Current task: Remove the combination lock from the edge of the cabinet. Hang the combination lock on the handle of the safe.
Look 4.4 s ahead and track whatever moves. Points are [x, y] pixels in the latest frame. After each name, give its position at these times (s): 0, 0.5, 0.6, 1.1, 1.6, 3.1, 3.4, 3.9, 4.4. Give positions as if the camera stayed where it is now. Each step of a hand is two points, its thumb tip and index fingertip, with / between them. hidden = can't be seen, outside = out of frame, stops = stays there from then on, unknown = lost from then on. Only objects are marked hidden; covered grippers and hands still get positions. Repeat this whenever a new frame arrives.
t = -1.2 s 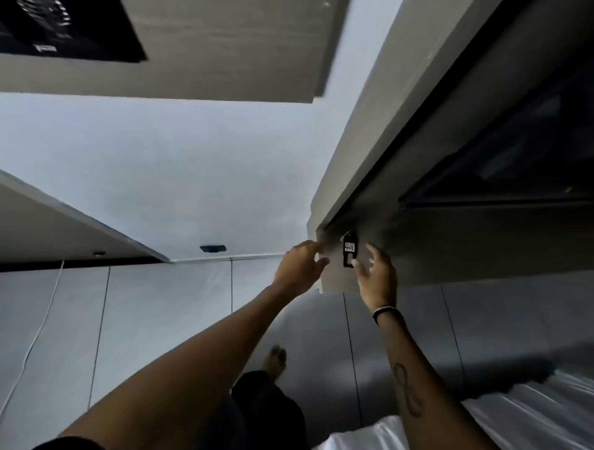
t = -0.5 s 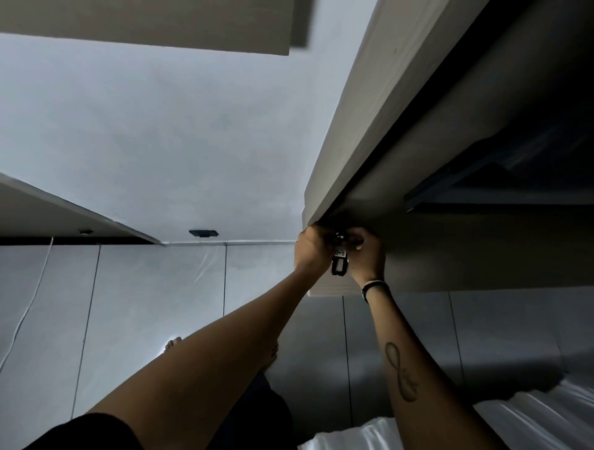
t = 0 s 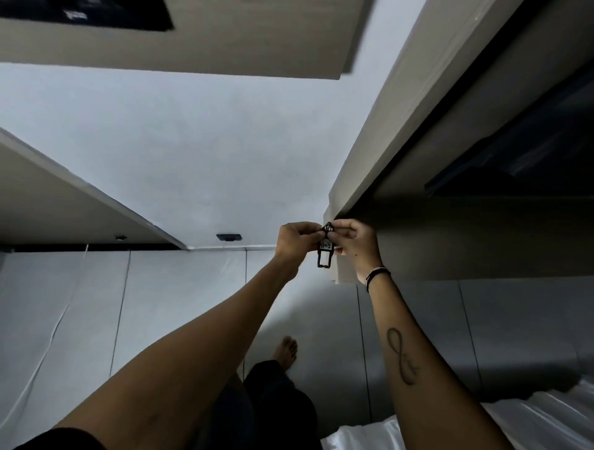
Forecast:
small black lock-like key tag with white label: [326, 247] [208, 203] [176, 186] outside outside outside outside outside outside
left hand: [321, 237]/[323, 235] [196, 191]/[206, 185] [162, 171]/[169, 162] outside unknown
right hand: [331, 236]/[331, 228] [208, 190]/[215, 189] [177, 169]/[183, 170] outside unknown

